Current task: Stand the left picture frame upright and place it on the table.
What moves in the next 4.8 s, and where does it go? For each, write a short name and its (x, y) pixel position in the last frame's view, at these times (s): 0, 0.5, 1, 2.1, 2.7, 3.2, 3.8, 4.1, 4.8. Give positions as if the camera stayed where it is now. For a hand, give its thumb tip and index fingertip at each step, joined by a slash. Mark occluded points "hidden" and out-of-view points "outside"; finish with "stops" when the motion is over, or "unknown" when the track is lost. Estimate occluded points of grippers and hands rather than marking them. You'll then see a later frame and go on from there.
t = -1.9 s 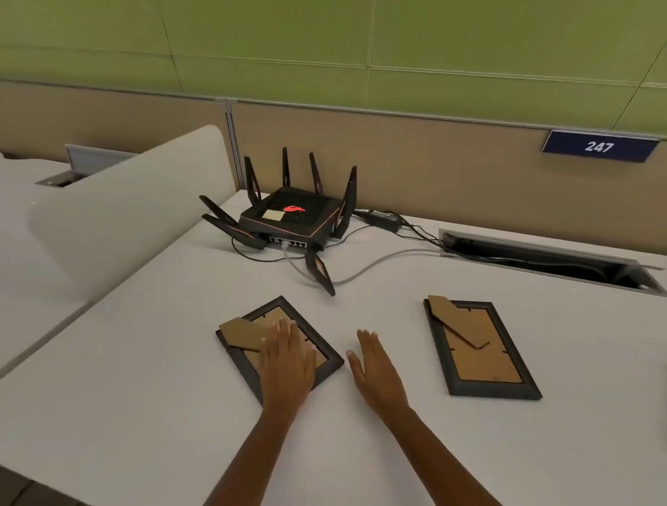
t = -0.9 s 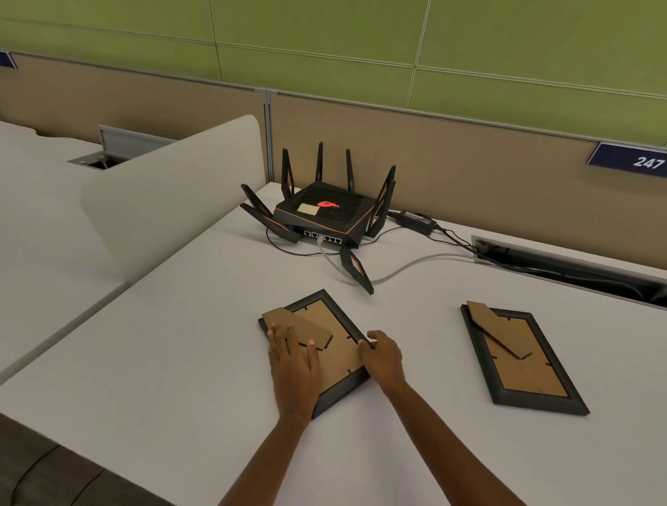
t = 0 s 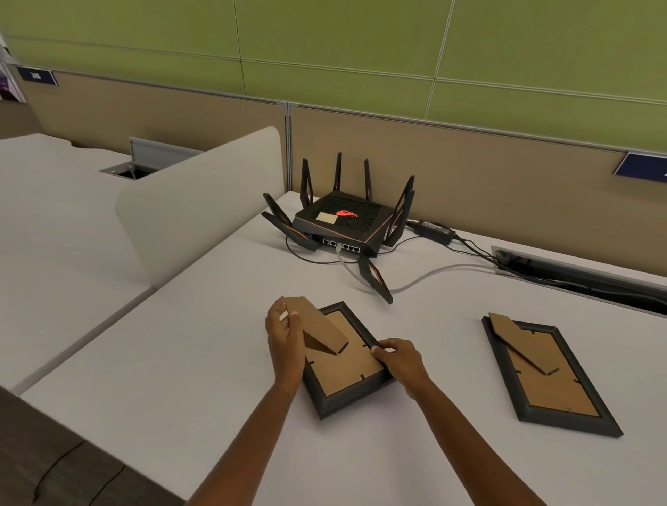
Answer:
picture frame with donut print: (337, 357) (337, 345) (336, 335) (364, 290) (397, 293) (371, 307) stops
left hand: (292, 312)/(282, 296) (316, 354)/(319, 310) (307, 360)/(303, 333) (309, 273)/(329, 286) (345, 308)/(351, 310) (323, 279)/(351, 285) (321, 278)/(350, 287) (319, 286)/(347, 295) (434, 327)/(433, 292)
right hand: (374, 345)/(378, 341) (374, 327)/(375, 334) (369, 315)/(373, 322) (397, 254)/(389, 268) (427, 282)/(413, 288) (409, 288)/(400, 298) (405, 294)/(393, 304) (404, 296)/(393, 306) (503, 337)/(489, 334)

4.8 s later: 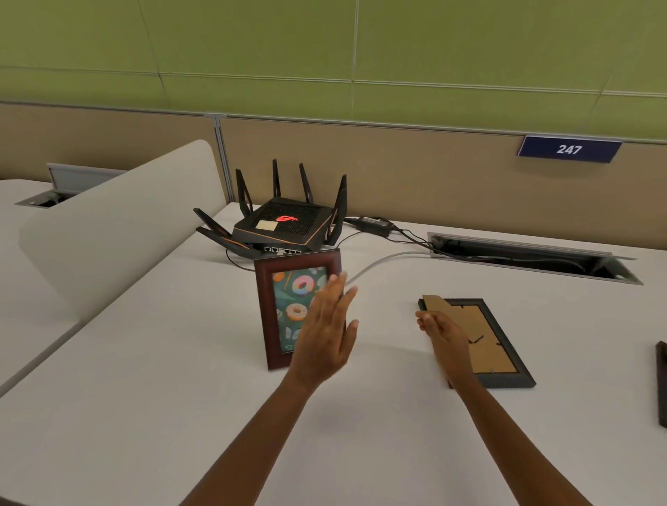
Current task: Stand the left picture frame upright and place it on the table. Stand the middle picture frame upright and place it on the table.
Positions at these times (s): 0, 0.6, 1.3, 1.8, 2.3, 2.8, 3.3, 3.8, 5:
picture frame with flower print: (475, 340) (475, 340) (478, 341) (485, 329) (516, 307) (514, 292) (486, 297) (450, 306) (423, 296)
left hand: (356, 316)/(353, 285) (449, 361)/(416, 343) (463, 351)/(430, 348) (451, 338)/(445, 335) (480, 307)/(489, 312) (450, 267)/(477, 292) (417, 283)/(439, 312) (390, 284)/(425, 293) (386, 295)/(375, 289)
right hand: (427, 316)/(416, 315) (515, 358)/(530, 350) (512, 350)/(510, 363) (531, 345)/(515, 344) (540, 318)/(537, 296) (554, 290)/(549, 286) (520, 292)/(512, 291) (477, 298)/(471, 296) (453, 297)/(447, 294)

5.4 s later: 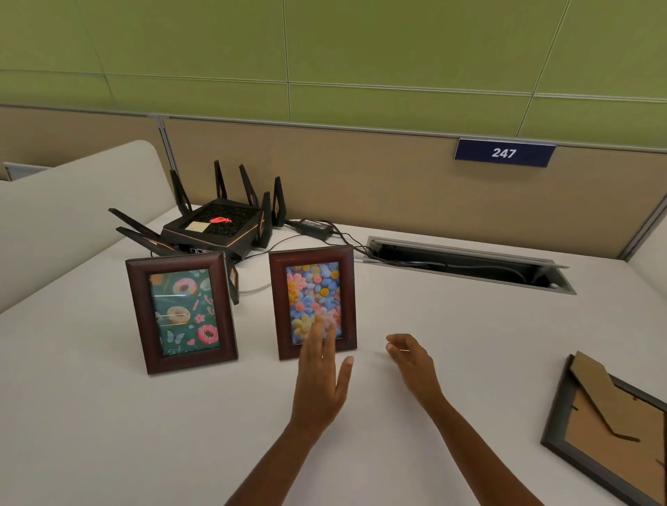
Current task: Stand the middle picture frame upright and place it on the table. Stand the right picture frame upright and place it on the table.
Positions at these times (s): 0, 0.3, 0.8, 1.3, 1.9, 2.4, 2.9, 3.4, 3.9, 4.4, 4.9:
picture frame with birthday print: (616, 431) (616, 431) (616, 431) (616, 431) (607, 430) (604, 404) (614, 373) (573, 350) (486, 341) (445, 315) (438, 306)
left hand: (351, 348)/(334, 325) (413, 392)/(398, 345) (523, 423)/(503, 388) (580, 438)/(539, 409) (593, 435)/(553, 427) (560, 385)/(555, 384) (570, 340)/(572, 347) (501, 285)/(508, 333) (431, 287)/(458, 310) (394, 279)/(427, 288) (389, 274)/(417, 282)
right hand: (390, 345)/(387, 340) (448, 372)/(438, 363) (614, 444)/(606, 427) (652, 468)/outside outside outside outside (633, 363)/(628, 355) (536, 335)/(526, 328) (482, 304)/(472, 300) (471, 295)/(461, 293)

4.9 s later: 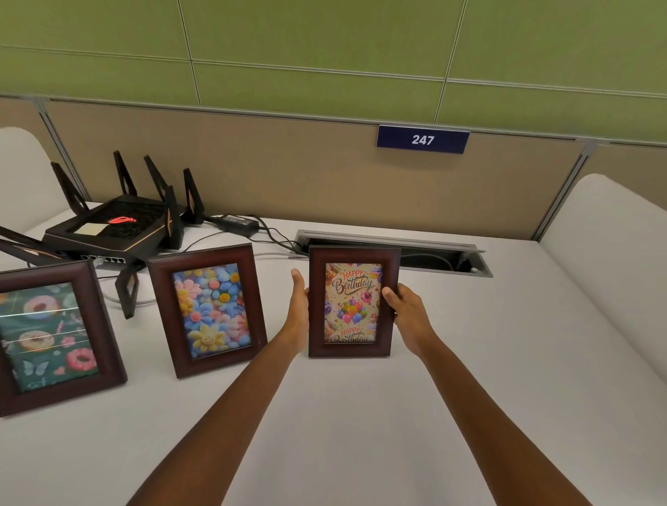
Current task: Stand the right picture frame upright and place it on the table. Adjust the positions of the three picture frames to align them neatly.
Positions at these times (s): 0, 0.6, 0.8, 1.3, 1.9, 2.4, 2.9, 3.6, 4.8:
picture frame with donut print: (47, 337) (47, 337) (47, 337) (47, 337) (47, 337) (47, 337) (50, 334) outside outside
left hand: (298, 272)/(330, 279) (306, 330)/(292, 310) (304, 360)/(287, 332) (240, 400)/(241, 379) (38, 395)/(49, 379) (30, 393)/outside (10, 374)/(25, 361) outside outside
right hand: (384, 288)/(377, 287) (387, 323)/(397, 305) (381, 353)/(392, 327) (264, 392)/(271, 356) (105, 408)/(124, 366) (81, 374)/(126, 341) (88, 349)/(93, 339) outside/(4, 293) outside/(11, 259)

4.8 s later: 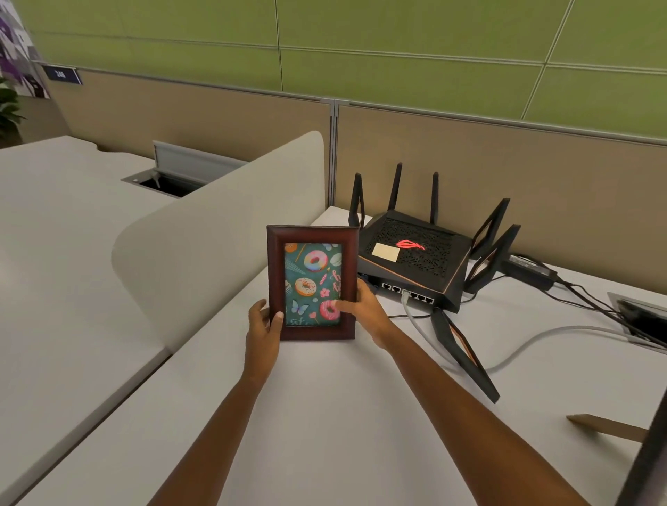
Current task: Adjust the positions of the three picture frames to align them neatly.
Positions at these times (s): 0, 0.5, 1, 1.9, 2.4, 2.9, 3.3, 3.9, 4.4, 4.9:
picture frame with flower print: (646, 459) (646, 459) (646, 459) outside outside outside outside (659, 348) stops
left hand: (278, 313)/(268, 301) (306, 376)/(280, 351) (418, 430)/(394, 390) (650, 450)/(628, 430) (659, 434)/(666, 435) (653, 373)/(653, 369) (649, 318)/(655, 321) (637, 318)/(623, 318) (615, 369)/(570, 345) (644, 463)/(604, 417)
right hand: (329, 303)/(337, 281) (373, 389)/(376, 356) (474, 480)/(457, 446) outside outside outside outside outside outside outside

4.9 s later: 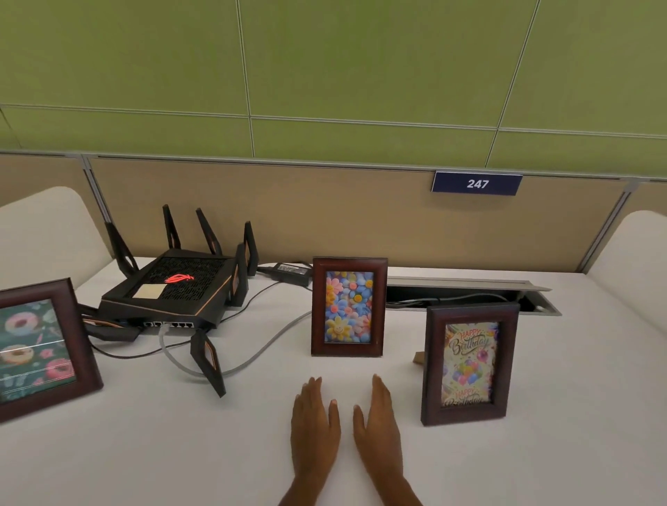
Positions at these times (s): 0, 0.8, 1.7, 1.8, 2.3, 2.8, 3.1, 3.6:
picture frame with birthday print: (469, 363) (469, 363) (465, 363) (463, 362) (498, 349) (608, 323) (613, 314) (616, 316)
left hand: (331, 396)/(313, 373) (411, 439)/(390, 410) (441, 380)/(424, 365) (437, 376)/(425, 364) (464, 347)/(464, 338) (570, 346)/(557, 333) (583, 337)/(570, 327) (583, 334)/(570, 326)
right hand: (358, 401)/(377, 373) (499, 461)/(485, 434) (483, 374)/(474, 362) (480, 380)/(470, 364) (517, 367)/(509, 346) (621, 346)/(617, 328) (626, 333)/(624, 319) (623, 337)/(619, 323)

